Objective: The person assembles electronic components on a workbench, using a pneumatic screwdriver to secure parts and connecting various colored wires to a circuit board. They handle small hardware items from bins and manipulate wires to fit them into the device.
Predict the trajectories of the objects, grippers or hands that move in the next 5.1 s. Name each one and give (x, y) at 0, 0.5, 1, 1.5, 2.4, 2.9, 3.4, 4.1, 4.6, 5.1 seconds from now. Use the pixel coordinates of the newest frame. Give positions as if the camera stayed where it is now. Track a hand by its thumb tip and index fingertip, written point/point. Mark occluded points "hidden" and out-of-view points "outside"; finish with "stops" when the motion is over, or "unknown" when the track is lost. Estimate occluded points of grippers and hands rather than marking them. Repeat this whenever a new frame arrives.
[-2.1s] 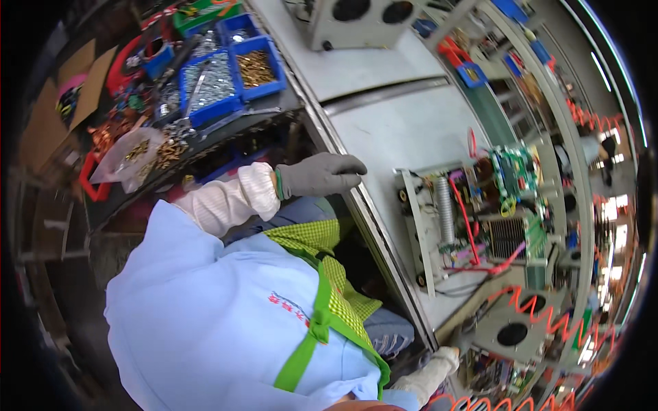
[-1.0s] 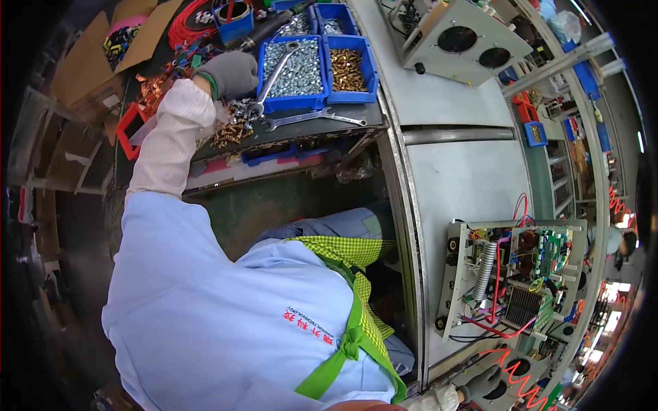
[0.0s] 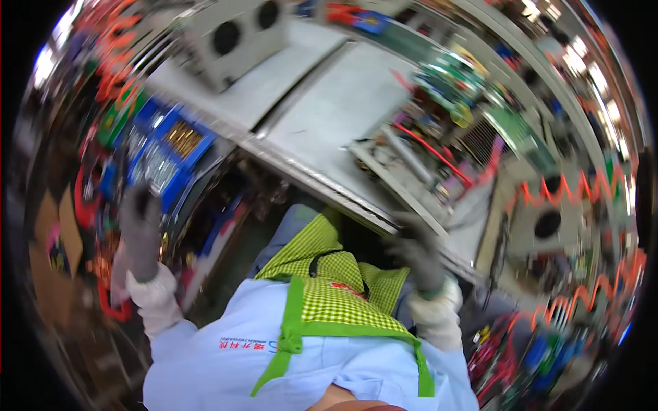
thick red cable with purple sleeves: (485, 177) (485, 177) (470, 173) (465, 174) (467, 177) (467, 176) (470, 178) (480, 178) stops
left hand: (158, 197)/(154, 185) (426, 208)/(432, 195) (443, 191)/(462, 187) (451, 194)/(464, 191) (447, 195)/(456, 197) (447, 195)/(455, 198) (451, 197)/(458, 200) (467, 206)/(493, 210) (468, 209)/(465, 207) (464, 209)/(461, 206)
right hand: (403, 248)/(398, 221) (453, 225)/(450, 218) (447, 198)/(448, 197) (460, 207)/(462, 201) (470, 284)/(474, 278) (440, 229)/(442, 231) (454, 225)/(464, 213) (471, 216)/(473, 215) (468, 221)/(471, 214) (474, 215)/(466, 210)

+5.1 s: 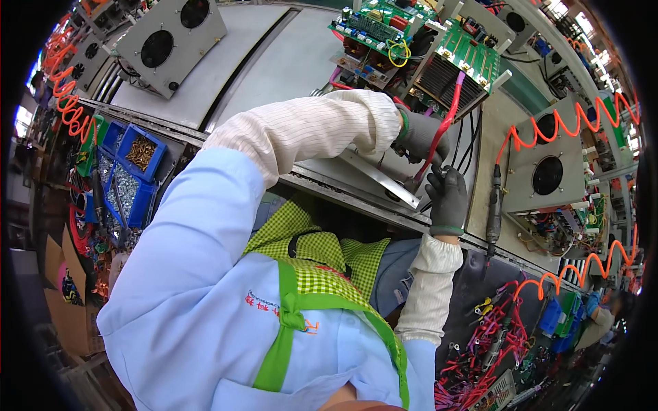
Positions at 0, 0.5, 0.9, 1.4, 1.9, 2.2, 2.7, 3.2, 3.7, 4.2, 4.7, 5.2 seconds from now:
thick red cable with purple sleeves: (445, 123) (447, 123) (447, 122) (434, 125) (441, 122) (442, 121) (446, 121) (445, 121) (430, 120) (419, 115) (410, 114) (400, 116)
left hand: (436, 166)/(434, 163) (435, 167)/(431, 162) (435, 165)/(430, 161) (425, 168)/(429, 163) (432, 173)/(434, 160) (431, 170)/(430, 159) (432, 170)/(431, 160) (433, 171)/(429, 158) (431, 174)/(424, 161) (424, 170)/(416, 156) (390, 178)/(395, 165) (397, 179)/(398, 164)
right hand: (453, 171)/(444, 166) (446, 164)/(439, 163) (443, 172)/(437, 166) (420, 181)/(419, 170) (422, 180)/(421, 169) (422, 181)/(421, 171) (422, 181)/(421, 172) (418, 187)/(414, 171) (408, 187)/(405, 172) (403, 183)/(398, 171) (406, 184)/(397, 172) (403, 178)/(394, 167)

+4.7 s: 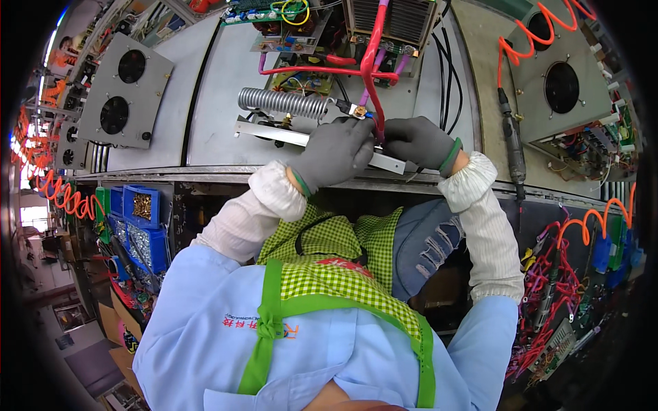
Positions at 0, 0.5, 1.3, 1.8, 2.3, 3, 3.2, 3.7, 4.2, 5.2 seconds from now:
thick red cable with purple sleeves: (367, 66) (367, 66) (345, 68) (340, 67) (348, 68) (345, 68) (346, 68) (345, 68) (321, 68) (311, 67)
left hand: (370, 146)/(372, 128) (377, 144)/(374, 127) (376, 134)/(367, 112) (371, 130)/(369, 107) (382, 137)/(377, 121) (363, 140)/(371, 115) (363, 140)/(372, 117) (364, 141)/(370, 121) (357, 130)/(359, 119) (351, 127)/(352, 114)
right hand: (392, 146)/(379, 135) (387, 140)/(376, 129) (367, 138)/(367, 120) (367, 138)/(360, 118) (375, 140)/(361, 120) (368, 141)/(368, 140) (369, 141)/(368, 142) (369, 139)/(371, 145) (354, 136)/(350, 129) (350, 135)/(343, 130)

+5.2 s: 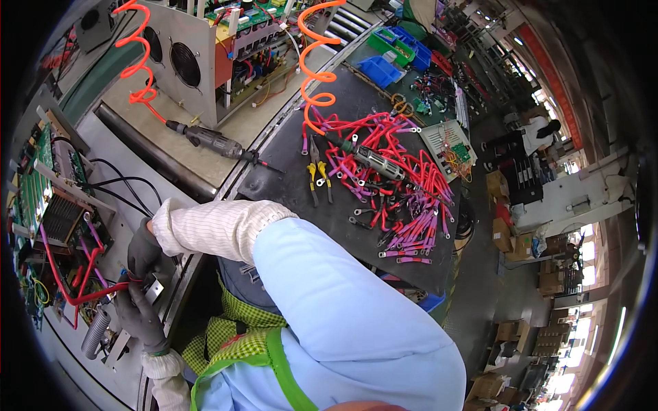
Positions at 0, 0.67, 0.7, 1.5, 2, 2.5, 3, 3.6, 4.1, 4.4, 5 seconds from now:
black right-angle pneumatic wrench: hidden hidden hidden hidden hidden hidden hidden hidden (165, 327) (176, 195) (155, 201)
thick red cable with purple sleeves: (74, 300) (73, 299) (72, 299) (76, 298) (72, 303) (69, 304) (69, 304) (69, 304) (69, 304) (69, 304) (76, 280)
left hand: (131, 285)/(124, 276) (132, 284)/(125, 276) (132, 284)/(125, 276) (134, 283)/(126, 275) (143, 285)/(132, 272) (151, 291)/(134, 276) unknown
right hand: (145, 281)/(142, 280) (147, 279)/(144, 277) (147, 279)/(144, 277) (153, 276)/(148, 272) (150, 266)/(155, 266) (158, 243)/(148, 246) (153, 208)/(146, 202) (110, 370)/(91, 373) (196, 323)/(156, 302) (207, 200)/(191, 171) (179, 200)/(164, 186)

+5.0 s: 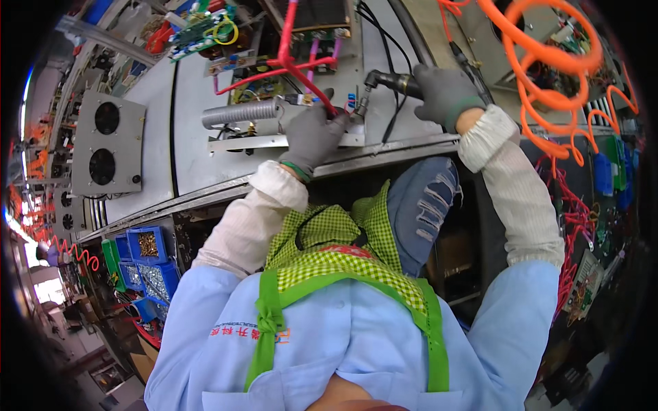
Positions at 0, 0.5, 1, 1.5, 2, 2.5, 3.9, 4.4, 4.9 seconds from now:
black right-angle pneumatic wrench: (407, 85) (398, 79) (375, 86) (365, 88) (362, 88) (369, 90) (397, 119) (124, 255) (139, 294)
thick red cable with purple sleeves: (284, 61) (274, 61) (270, 62) (264, 67) (266, 68) (277, 68) (287, 63) stops
left hand: (345, 117)/(325, 96) (339, 113)/(330, 96) (334, 112)/(332, 102) (334, 116)/(331, 109) (331, 116)/(328, 109) (335, 118)/(332, 108) (378, 186)/(341, 102) (143, 251)/(127, 247) (154, 294)/(150, 303)
right hand: (429, 105)/(424, 83) (420, 99)/(416, 78) (401, 101)/(391, 82) (391, 96)/(380, 82) (392, 94)/(379, 81) (392, 105)/(384, 85) (452, 151)/(414, 85) (271, 170)/(213, 146) (309, 115)/(269, 81)

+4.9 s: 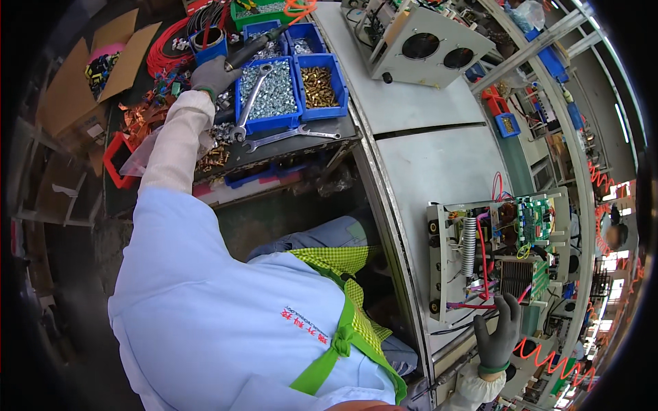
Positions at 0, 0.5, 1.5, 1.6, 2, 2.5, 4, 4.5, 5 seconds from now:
silver pneumatic screwdriver with long bit: hidden hidden outside outside hidden (593, 319) (583, 227) stops
small silver combination wrench: (320, 135) (325, 118) (336, 86) (377, 83) (492, 264) (480, 266) (457, 216) (459, 215) (464, 218)
left hand: (237, 72)/(222, 62) (330, 146)/(326, 137) (347, 95)/(349, 88) (377, 93)/(387, 84) (481, 271)/(490, 277) (487, 270)/(486, 273) (469, 220)/(476, 224) (474, 218)/(478, 224) (478, 223)/(481, 229)
right hand: (480, 321)/(500, 300) (436, 358)/(455, 353) outside outside unknown

